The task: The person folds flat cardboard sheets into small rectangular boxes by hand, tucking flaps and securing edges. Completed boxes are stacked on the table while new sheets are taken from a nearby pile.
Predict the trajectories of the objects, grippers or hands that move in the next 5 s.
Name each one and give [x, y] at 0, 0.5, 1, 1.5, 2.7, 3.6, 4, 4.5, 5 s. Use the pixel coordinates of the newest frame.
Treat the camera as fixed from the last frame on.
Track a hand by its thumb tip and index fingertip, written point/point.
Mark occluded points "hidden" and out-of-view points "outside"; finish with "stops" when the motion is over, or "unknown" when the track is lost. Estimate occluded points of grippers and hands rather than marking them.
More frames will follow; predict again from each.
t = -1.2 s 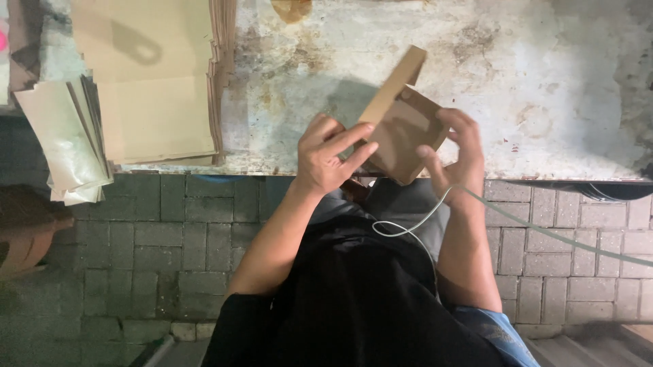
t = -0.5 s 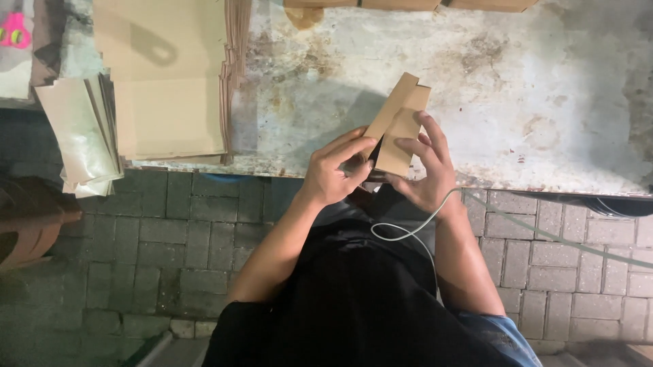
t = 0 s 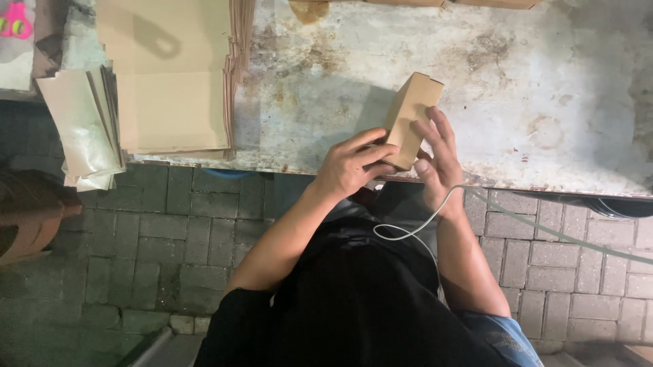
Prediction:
small folded cardboard box: [410, 120] [451, 122] hidden hidden hidden hidden hidden hidden hidden
flat cardboard box blank: [168, 66] [168, 66] [168, 66] [168, 66] [141, 43] [457, 123] [411, 110] [399, 109] [402, 103]
left hand: [395, 165]/[395, 149] [426, 204]/[445, 186] [366, 180]/[366, 169] [225, 118]/[221, 112] [171, 111]/[174, 106] [387, 159]/[373, 164] [314, 74]/[331, 45] [364, 155]/[366, 153] [369, 149]/[373, 148]
right hand: [418, 162]/[416, 123] [484, 127]/[539, 77] unknown

